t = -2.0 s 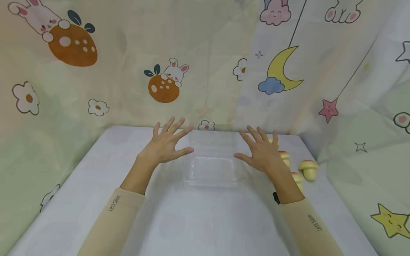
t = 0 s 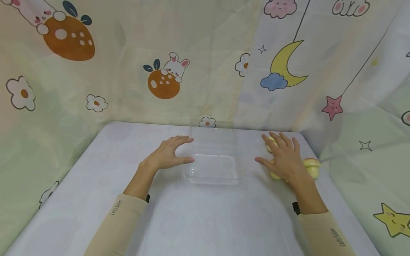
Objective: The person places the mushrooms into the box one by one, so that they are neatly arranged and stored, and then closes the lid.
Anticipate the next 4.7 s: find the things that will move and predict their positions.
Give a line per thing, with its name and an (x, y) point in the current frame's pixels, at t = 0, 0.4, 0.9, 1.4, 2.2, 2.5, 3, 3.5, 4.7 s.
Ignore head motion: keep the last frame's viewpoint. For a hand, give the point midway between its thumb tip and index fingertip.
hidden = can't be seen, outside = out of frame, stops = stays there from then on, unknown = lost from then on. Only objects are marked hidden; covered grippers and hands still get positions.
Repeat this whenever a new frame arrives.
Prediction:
left hand: (194, 150) (193, 153) (192, 156) (191, 158) (191, 158) (192, 157) (191, 157) (191, 158) (186, 162)
right hand: (262, 148) (269, 148) (278, 150) (289, 152) (305, 153) (308, 155) (311, 156) (312, 158) (312, 162)

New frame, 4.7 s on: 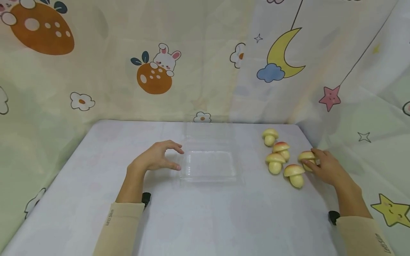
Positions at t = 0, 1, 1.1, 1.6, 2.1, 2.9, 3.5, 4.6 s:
yellow toy mushroom with red-tinged cap: (307, 160) (307, 161) (307, 161) (308, 152) (301, 148) (288, 143) (276, 141) (251, 137)
right hand: (311, 156) (311, 157) (311, 157) (312, 149) (306, 144) (295, 139) (282, 138) (255, 134)

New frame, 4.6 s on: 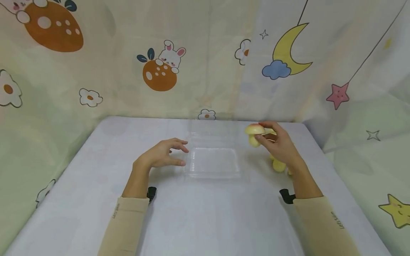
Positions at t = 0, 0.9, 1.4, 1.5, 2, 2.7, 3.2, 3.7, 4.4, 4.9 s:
yellow toy mushroom with red-tinged cap: (255, 134) (234, 137) (225, 138) (224, 138) (216, 140) (208, 146) (201, 151) stops
right hand: (259, 131) (237, 134) (229, 136) (227, 137) (218, 138) (209, 144) (201, 149) (199, 149) (199, 148) (204, 146)

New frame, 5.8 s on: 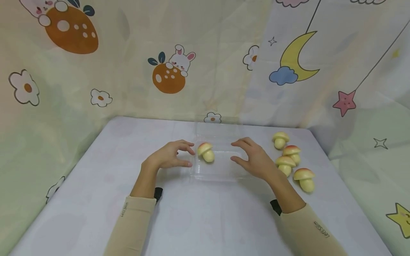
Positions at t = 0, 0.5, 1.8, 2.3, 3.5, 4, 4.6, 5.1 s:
yellow toy mushroom with red-tinged cap: (304, 180) (304, 180) (304, 180) (304, 180) (305, 179) (305, 177) (306, 175) (302, 164)
right hand: (233, 153) (256, 155) (298, 163) (303, 166) (304, 174) (306, 174) (307, 170) (305, 162)

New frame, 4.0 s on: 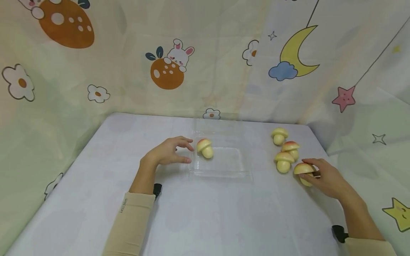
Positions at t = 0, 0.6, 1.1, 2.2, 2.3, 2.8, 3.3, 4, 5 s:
yellow toy mushroom with red-tinged cap: (304, 174) (305, 171) (301, 161) (280, 149) (276, 148) (259, 140) (253, 137) (232, 139) (223, 146)
right hand: (304, 170) (306, 167) (304, 158) (282, 146) (279, 145) (261, 137) (255, 134) (234, 136) (223, 144)

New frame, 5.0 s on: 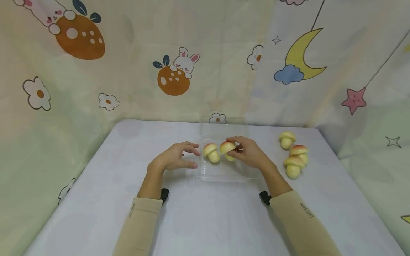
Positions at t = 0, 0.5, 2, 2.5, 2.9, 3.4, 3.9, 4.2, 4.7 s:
right hand: (229, 148) (226, 151) (234, 148) (242, 147) (248, 147) (255, 148) (262, 151) (266, 152) (275, 154)

